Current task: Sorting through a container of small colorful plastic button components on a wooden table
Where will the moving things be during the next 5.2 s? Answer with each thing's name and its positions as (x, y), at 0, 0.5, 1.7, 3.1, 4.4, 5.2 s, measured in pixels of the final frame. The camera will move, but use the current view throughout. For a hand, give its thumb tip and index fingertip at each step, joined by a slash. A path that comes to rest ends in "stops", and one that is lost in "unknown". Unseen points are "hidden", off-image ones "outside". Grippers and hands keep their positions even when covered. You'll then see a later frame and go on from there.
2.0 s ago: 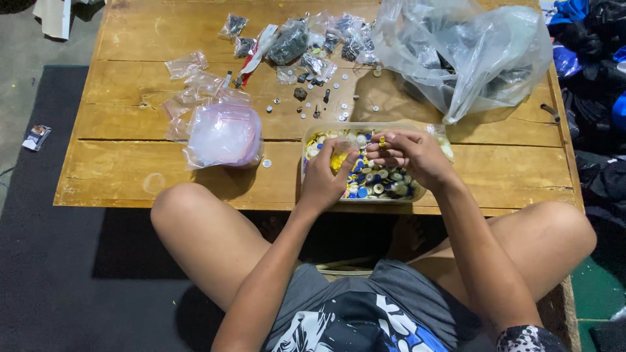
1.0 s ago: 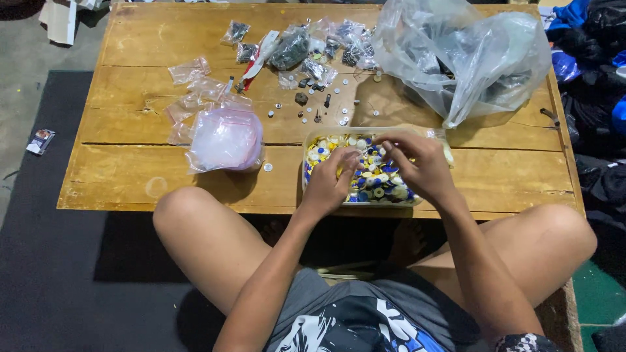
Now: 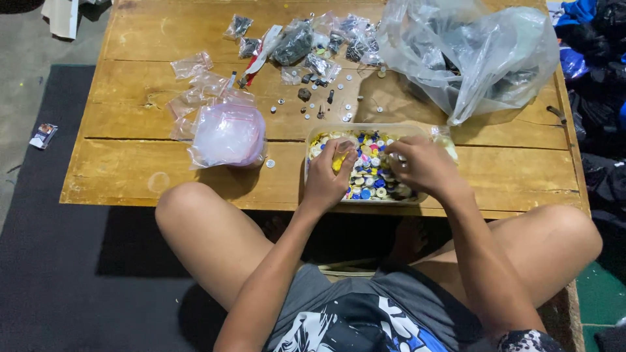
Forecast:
small clear bag of yellow buttons: (341, 157) (343, 159) (342, 159) (358, 167) stops
left hand: (355, 152)/(351, 145) (358, 153)/(353, 146) (356, 152)/(353, 145) (366, 176)/(364, 152) stops
right hand: (394, 166)/(389, 154) (365, 167)/(355, 150) (370, 170)/(367, 161) (368, 147)/(364, 141) (372, 147)/(371, 144) (375, 151)/(368, 147)

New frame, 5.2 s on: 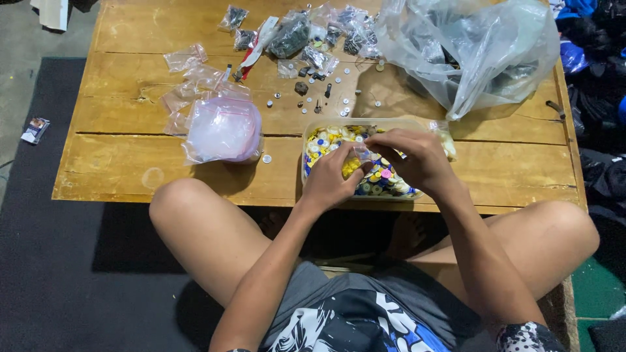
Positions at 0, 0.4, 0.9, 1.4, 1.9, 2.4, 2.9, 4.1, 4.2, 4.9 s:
left hand: (363, 172)/(364, 148) (367, 170)/(365, 149) (364, 172)/(364, 147) (363, 172)/(363, 146) (368, 167)/(363, 149) (364, 165)/(365, 149) (366, 157)/(360, 145) stops
right hand: (373, 146)/(366, 143) (375, 151)/(367, 147) (370, 151)/(366, 144) (370, 149)/(365, 147) (368, 152)/(361, 147) (383, 139)/(372, 133) (370, 170)/(367, 152) (394, 158)/(378, 149) (386, 164)/(373, 160) (372, 174)/(363, 163)

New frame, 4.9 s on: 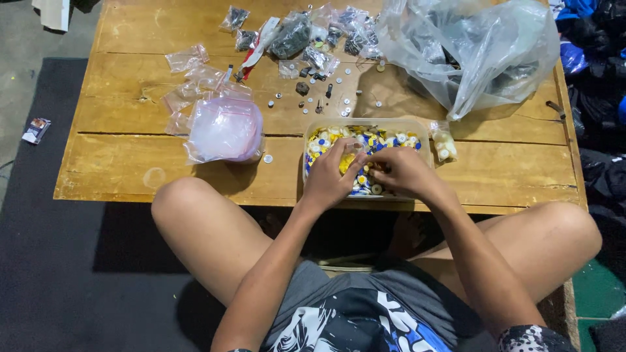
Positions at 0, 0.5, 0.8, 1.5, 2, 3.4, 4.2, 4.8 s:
left hand: (366, 158)/(360, 145) (365, 157)/(359, 144) (367, 158)/(360, 145) (366, 170)/(364, 149) (366, 173)/(365, 151) (368, 161)/(362, 146) (370, 171)/(366, 151) (362, 161)/(361, 158)
right hand: (373, 174)/(364, 163) (384, 161)/(369, 150) (370, 169)/(364, 154) (385, 148)/(386, 131) (377, 152)/(377, 135) (381, 157)/(380, 154) (380, 151)/(376, 143) (400, 131)/(392, 124)

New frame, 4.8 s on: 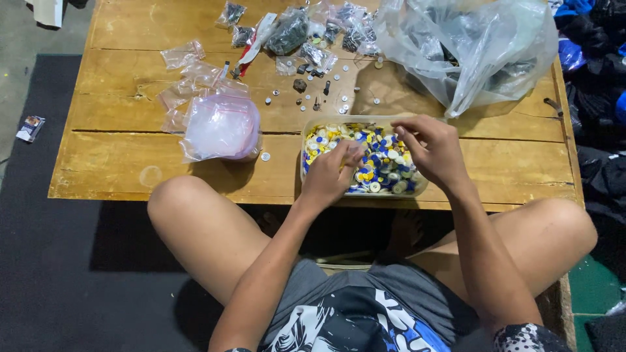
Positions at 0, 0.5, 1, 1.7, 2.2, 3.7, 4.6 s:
left hand: (359, 160)/(359, 156) (361, 155)/(357, 146) (361, 153)/(356, 145) (363, 159)/(358, 148) stops
right hand: (397, 129)/(390, 122) (372, 171)/(369, 159) (370, 147)/(365, 132) (379, 141)/(381, 128) (371, 150)/(368, 143) (371, 157)/(366, 148) (379, 142)/(382, 125)

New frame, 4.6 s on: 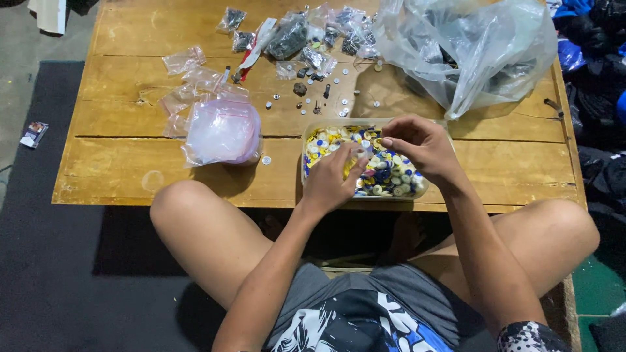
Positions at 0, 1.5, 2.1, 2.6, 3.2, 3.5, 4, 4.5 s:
right hand: (381, 144)/(384, 127) (382, 146)/(372, 140) (377, 150)/(374, 142) (380, 155)/(373, 145) (381, 147)/(377, 139) (390, 136)/(381, 130) (382, 156)/(378, 151) (378, 153)/(376, 136)

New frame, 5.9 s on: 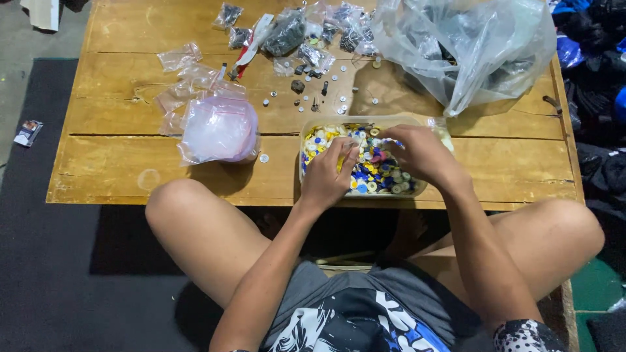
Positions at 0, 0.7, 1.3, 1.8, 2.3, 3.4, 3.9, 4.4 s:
small clear bag of yellow buttons: (344, 156) (349, 159) (350, 158) (348, 157) (348, 157) (351, 160) (351, 162) (358, 158)
left hand: (357, 150)/(356, 146) (364, 160)/(360, 149) (360, 157)/(359, 150) (360, 156)/(359, 149) (361, 156)/(358, 149) (365, 162)/(360, 149) (360, 170)/(360, 151) (364, 174)/(368, 143)
right hand: (389, 146)/(380, 139) (377, 146)/(374, 138) (368, 176)/(365, 156) (379, 153)/(370, 140) (376, 158)/(368, 144) (383, 145)/(379, 133) (369, 151)/(363, 144) (372, 153)/(366, 147)

